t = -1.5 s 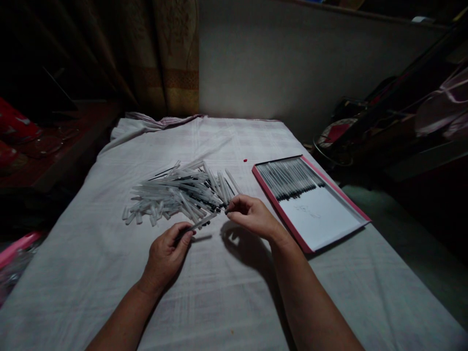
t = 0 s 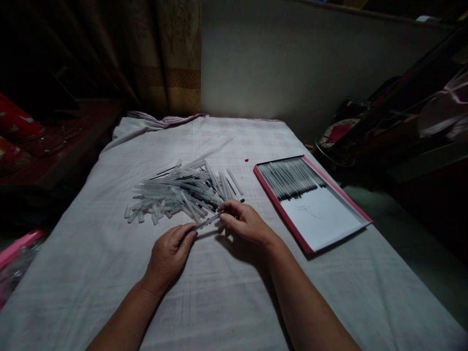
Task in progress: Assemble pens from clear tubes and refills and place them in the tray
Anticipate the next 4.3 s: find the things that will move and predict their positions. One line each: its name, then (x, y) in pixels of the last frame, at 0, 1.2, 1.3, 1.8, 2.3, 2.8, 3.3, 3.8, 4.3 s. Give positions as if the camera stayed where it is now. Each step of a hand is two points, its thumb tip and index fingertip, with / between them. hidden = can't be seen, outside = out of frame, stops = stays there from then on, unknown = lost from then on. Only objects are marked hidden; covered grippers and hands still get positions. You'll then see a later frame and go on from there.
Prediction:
clear pen tube: (205, 222) (205, 223) (206, 223) (205, 223) (206, 223) (207, 223) (211, 227) (212, 228) (218, 221)
left hand: (195, 233)/(197, 227) (196, 233)/(197, 227) (195, 233)/(198, 227) (195, 233)/(198, 227) (195, 234)/(198, 228) (196, 234)/(199, 226) (200, 238)/(203, 230) (168, 217)/(166, 215) (155, 213)/(151, 212)
right hand: (221, 216)/(218, 216) (221, 219)/(219, 217) (221, 217)/(220, 218) (221, 217)/(220, 216) (220, 216)/(221, 220) (220, 210)/(225, 225) (224, 215)/(232, 232) (226, 224)/(227, 225) (235, 218)/(235, 216)

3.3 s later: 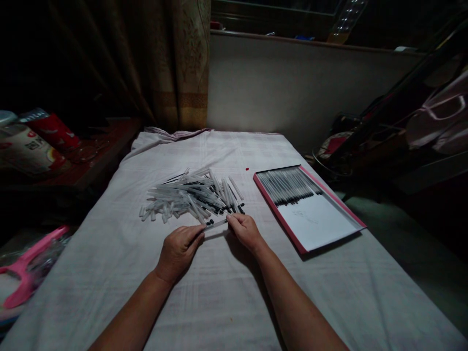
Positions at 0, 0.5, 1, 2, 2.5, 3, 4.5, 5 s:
clear pen tube: (214, 225) (214, 226) (220, 219) (218, 224) (213, 227) (211, 228) (210, 234) (286, 177)
clear pen cap: hidden hidden (165, 213) (190, 231) (190, 227) (191, 230) (197, 236) (278, 167)
left hand: (203, 234)/(206, 228) (177, 215)/(174, 215) (165, 212)/(162, 212) (191, 227)/(188, 221) (188, 225)/(184, 227) (191, 228)/(186, 229) (200, 235)/(200, 237) (196, 232)/(197, 227)
right hand: (225, 215)/(232, 231) (227, 222)/(227, 225) (234, 216)/(235, 217) (235, 223)/(233, 220) (230, 227)/(226, 224) (226, 228)/(223, 226) (223, 231)/(217, 233) (291, 186)/(288, 185)

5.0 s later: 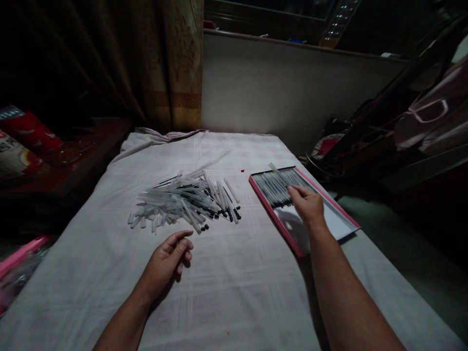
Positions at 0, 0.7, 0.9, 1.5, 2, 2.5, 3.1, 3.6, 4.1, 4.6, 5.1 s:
clear pen tube: (233, 212) (233, 212) (233, 212) (232, 213) (224, 222) (180, 247) (179, 232) (169, 236) (167, 235) (168, 233) (172, 234)
thin black ink refill: hidden hidden hidden hidden hidden hidden (245, 191) (216, 210) (199, 236) (181, 234) hidden
left hand: (190, 240)/(191, 234) (191, 241)/(192, 237) (191, 241)/(192, 237) (193, 242)/(194, 237) (194, 243)/(194, 236) (178, 235)/(181, 238) (184, 239)/(188, 236) (162, 231)/(162, 230) (158, 233)/(159, 230) (159, 234)/(162, 228) (164, 234)/(164, 228)
right hand: (287, 188)/(284, 187) (292, 187)/(291, 187) (288, 183)/(285, 181) (238, 221)/(239, 220) (241, 221)/(240, 222) (230, 207)/(228, 208) (249, 198)/(246, 192) (230, 207)/(224, 214) (214, 227)/(212, 239) (211, 213)/(203, 215) (208, 229)/(207, 227)

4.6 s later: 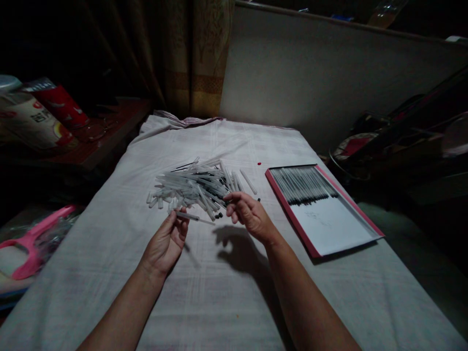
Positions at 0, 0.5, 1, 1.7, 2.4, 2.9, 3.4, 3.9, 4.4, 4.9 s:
clear pen tube: (185, 215) (189, 217) (194, 218) stops
small black end plug: (220, 214) (220, 216) (223, 223) (222, 223) (220, 223) (223, 222) (220, 223) stops
left hand: (175, 216)/(178, 210) (179, 216)/(181, 210) (189, 214)/(183, 213) (191, 214)/(184, 214) stops
right hand: (231, 200)/(221, 202) (221, 217)/(219, 215) (221, 226)/(221, 222) (220, 225)/(220, 221) (223, 227)/(216, 223) (224, 225)/(220, 220) (219, 225)/(222, 222) (218, 226)/(216, 225) (221, 228)/(216, 233) (218, 230)/(215, 228)

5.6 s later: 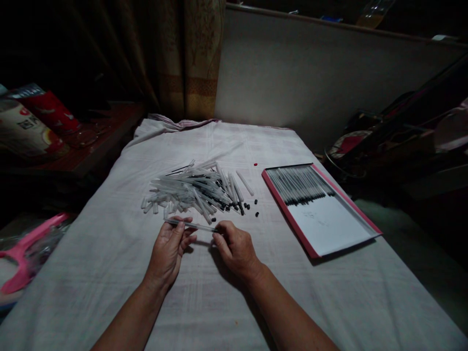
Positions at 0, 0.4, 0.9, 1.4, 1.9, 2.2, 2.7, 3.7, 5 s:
clear pen tube: (192, 225) (191, 228) (192, 227) (189, 228) (188, 229) (200, 231) (209, 217) (213, 234) (209, 240)
clear pen cap: hidden hidden hidden hidden hidden hidden (172, 203) (193, 232) (197, 238)
left hand: (188, 221)/(180, 221) (188, 221)/(181, 222) (188, 222)/(181, 222) (182, 223)/(183, 226) (182, 224)/(180, 227) (198, 229)/(197, 230) (182, 209)/(183, 207) (195, 234)/(198, 230) (201, 241)/(203, 240)
right hand: (215, 234)/(213, 232) (215, 235)/(213, 243) (216, 233)/(216, 248) (216, 229)/(213, 248) (210, 234)/(205, 238) (208, 240)/(201, 244) (219, 230)/(211, 221) (226, 237)/(218, 235) (218, 242)/(214, 250)

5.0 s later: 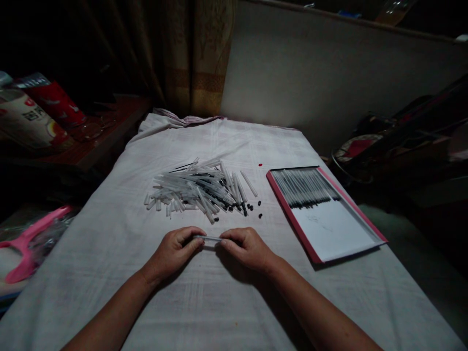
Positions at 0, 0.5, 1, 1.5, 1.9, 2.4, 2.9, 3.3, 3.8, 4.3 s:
clear pen tube: (212, 239) (314, 176) (311, 179) hidden hidden hidden hidden hidden hidden hidden
clear pen cap: (200, 237) (306, 168) hidden hidden hidden hidden hidden hidden hidden hidden
clear pen tube: (249, 183) (249, 183) (249, 183) (249, 183) (249, 181) (216, 219) (195, 226) (196, 224) (200, 225) (203, 225)
thin black ink refill: hidden hidden hidden hidden hidden hidden hidden (224, 198) (243, 206) (237, 216)
left hand: (204, 240)/(206, 239) (200, 230)/(201, 223) (200, 229)/(201, 225) (199, 230)/(200, 225) (199, 230)/(195, 242) (197, 234)/(202, 221) (197, 231)/(200, 225) (198, 230)/(200, 224) (198, 232)/(203, 223) (199, 233)/(204, 222)
right hand: (221, 242)/(217, 250) (316, 181)/(315, 180) (314, 184)/(312, 182) (304, 177)/(299, 174) (254, 193)/(256, 193) (234, 219)/(229, 220) (232, 217)/(226, 215) (227, 211)/(227, 211) (262, 204)/(261, 207) (272, 203)/(274, 206)

